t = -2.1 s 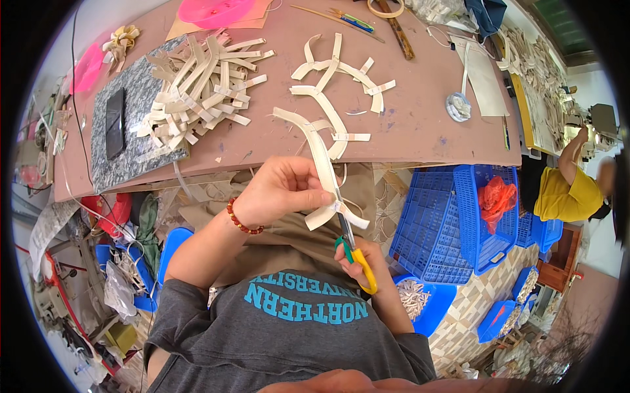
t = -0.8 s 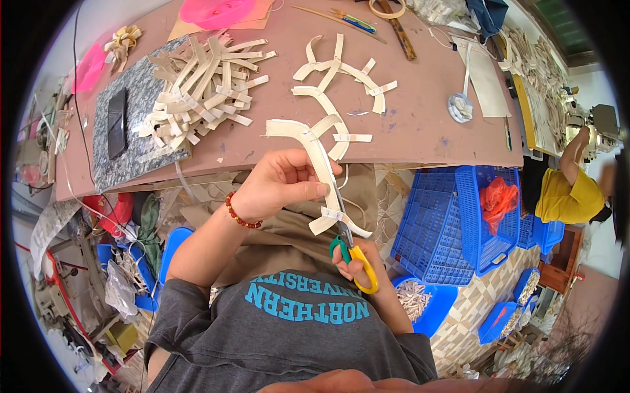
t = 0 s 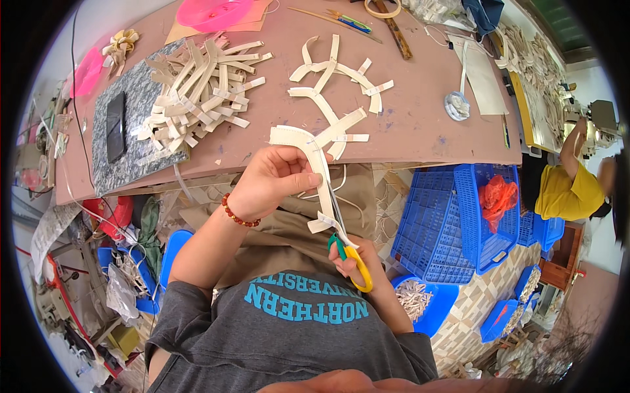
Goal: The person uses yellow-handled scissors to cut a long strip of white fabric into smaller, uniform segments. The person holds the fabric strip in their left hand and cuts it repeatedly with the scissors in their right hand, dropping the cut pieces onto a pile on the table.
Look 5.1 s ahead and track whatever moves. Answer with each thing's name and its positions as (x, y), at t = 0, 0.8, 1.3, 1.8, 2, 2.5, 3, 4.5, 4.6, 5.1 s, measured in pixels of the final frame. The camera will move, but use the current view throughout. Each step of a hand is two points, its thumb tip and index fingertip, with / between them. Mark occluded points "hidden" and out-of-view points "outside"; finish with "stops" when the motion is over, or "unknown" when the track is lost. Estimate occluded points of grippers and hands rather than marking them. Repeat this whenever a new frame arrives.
cream branched fabric strap: (321, 177) (329, 193) (329, 193) (326, 201) (320, 207) (318, 201) (314, 211) (321, 223) (320, 225) (329, 217)
left hand: (316, 181)/(326, 161) (325, 197)/(335, 178) (316, 176)/(320, 163) (320, 182)/(328, 168) (313, 189)/(322, 174) (306, 180)/(307, 170) (301, 188)/(291, 193) (306, 204)/(297, 209) (305, 204)/(298, 210) (324, 183)/(321, 149)
right hand: (338, 260)/(335, 260) (347, 259)/(334, 261) (346, 260)/(332, 253) (339, 257)/(334, 259) (330, 262)/(339, 259) (323, 263)/(339, 252) (321, 267)/(345, 250) (323, 275)/(352, 257) (324, 278)/(352, 258) (332, 272)/(341, 256)

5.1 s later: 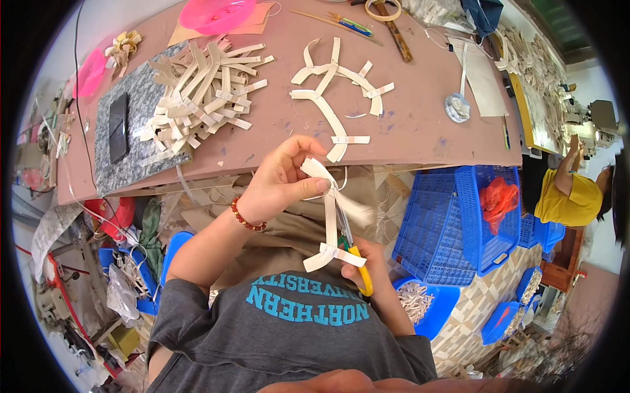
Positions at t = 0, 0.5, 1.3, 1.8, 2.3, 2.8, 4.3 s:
yellow and green handled scissors: (351, 246) (349, 247) (347, 248) (346, 245) (367, 232) (369, 225) (350, 234)
cream branched fabric strap: (331, 218) (321, 225) (318, 225) (316, 225) (189, 77) hidden hidden
cream branched fabric strap: (331, 116) (331, 116) (331, 116) (331, 116) (331, 116) (347, 109) (303, 149)
left hand: (326, 185)/(323, 151) (325, 199)/(320, 165) unknown
right hand: (333, 273)/(342, 257) (349, 273)/(338, 265) (333, 269)/(340, 262) (346, 264)/(335, 260) (365, 245)/(354, 247) (363, 235)/(354, 238) (360, 255)/(334, 246)

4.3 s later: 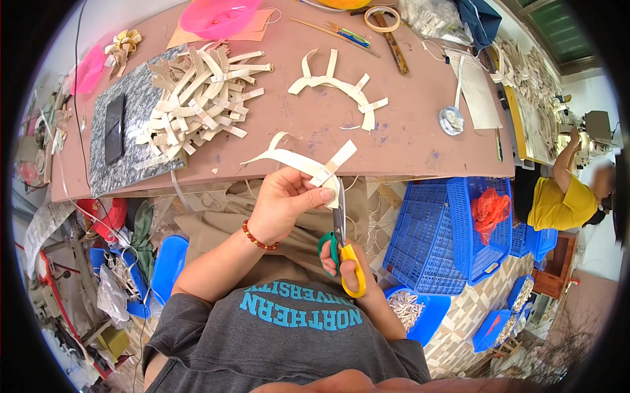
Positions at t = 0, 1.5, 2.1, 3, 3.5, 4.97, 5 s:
yellow and green handled scissors: (342, 245) (345, 255) (346, 258) (339, 252) stops
cream branched fabric strap: (298, 162) (306, 169) (309, 177) stops
left hand: (326, 194)/(326, 179) (318, 202)/(326, 192) (314, 218)/(324, 204) (321, 209)/(332, 190) (323, 209)/(331, 186) (314, 194)/(325, 172) (312, 190)/(323, 169)
right hand: (352, 266)/(326, 256) (342, 277)/(336, 276) (343, 274)/(337, 275) (347, 269)/(326, 266) (350, 275)/(323, 261) (338, 271)/(330, 269) (337, 271)/(329, 269)

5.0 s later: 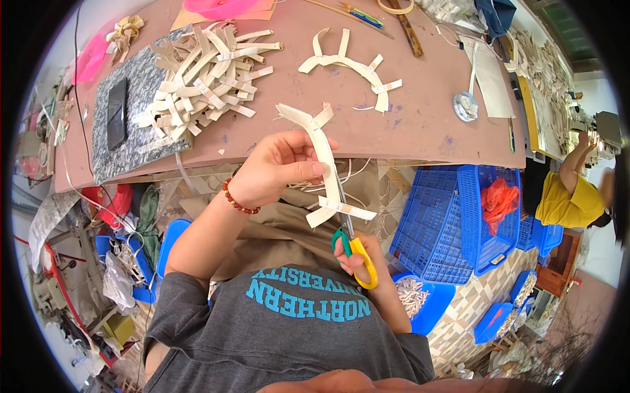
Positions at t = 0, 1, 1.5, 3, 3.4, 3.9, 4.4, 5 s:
cream branched fabric strap: (326, 159) (331, 173) (334, 185) (317, 206) (317, 206) (316, 208) (318, 202) (319, 208)
left hand: (324, 171)/(336, 149) (328, 183)/(341, 163) (330, 180)/(339, 160) (307, 184)/(315, 178) (311, 189)/(307, 191) (314, 189)/(323, 186) (328, 178)/(323, 144) (331, 185)/(322, 150)
right hand: (348, 257)/(339, 255) (342, 257)/(335, 257) (343, 250)/(333, 247) (329, 260)/(336, 258) (328, 261)/(349, 244) (330, 258)/(347, 248) (343, 255)/(335, 250) (361, 256)/(331, 249)

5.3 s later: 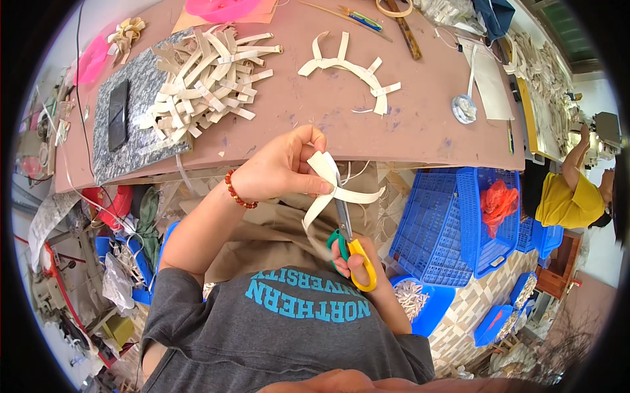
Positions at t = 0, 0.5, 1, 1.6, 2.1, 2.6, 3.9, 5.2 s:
yellow and green handled scissors: (349, 241) (344, 240) (346, 241) (367, 226) (364, 218) (365, 223) (374, 215) (349, 228)
cream branched fabric strap: (316, 208) (304, 217) (301, 223) (254, 168) (212, 34) (223, 42) stops
cream branched fabric strap: (363, 74) (363, 74) (363, 74) (363, 74) (363, 74) (366, 72) (285, 120) (309, 134)
left hand: (327, 188)/(322, 155) (323, 206)/(326, 168) (322, 212)/(329, 177) (260, 136)/(281, 116) (196, 26)/(187, 7) (359, 80)/(363, 80) (298, 151)/(306, 140) (331, 165)/(334, 154)
right hand: (350, 259)/(337, 258) (348, 259)/(335, 257) (348, 259)/(337, 259) (374, 244)/(350, 241) (367, 231)/(346, 233) (357, 234)/(350, 239) (367, 233)/(364, 229) (361, 253)/(336, 245)

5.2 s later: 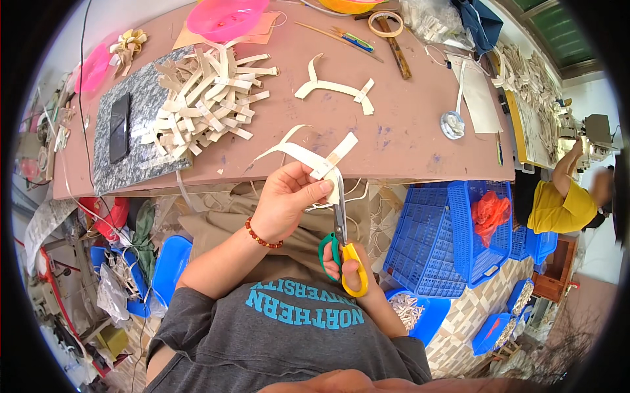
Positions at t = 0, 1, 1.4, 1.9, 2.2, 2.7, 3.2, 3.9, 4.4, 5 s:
yellow and green handled scissors: (342, 243) (344, 250) (345, 251) (345, 254) (345, 255) (340, 254) (340, 250) stops
cream branched fabric strap: (304, 156) (303, 157) (305, 164) (308, 166) (310, 168) (315, 171) (325, 178) (325, 178) (324, 174) (332, 194)
left hand: (324, 184)/(327, 173) (319, 181)/(328, 169) (320, 192)/(328, 181) (320, 202)/(329, 191) (321, 206)/(331, 192) (323, 210)/(334, 193) (326, 201)/(337, 184) (324, 197)/(336, 180) (318, 174)/(327, 159) (328, 196)/(336, 180)
right hand: (353, 265)/(329, 259) (344, 264)/(333, 267) (345, 266)/(336, 270) (345, 270)/(335, 271) (345, 270)/(336, 273) (341, 270)/(331, 272) (339, 265)/(327, 263) (338, 265)/(332, 266) (345, 267)/(322, 263) (347, 268)/(317, 249)

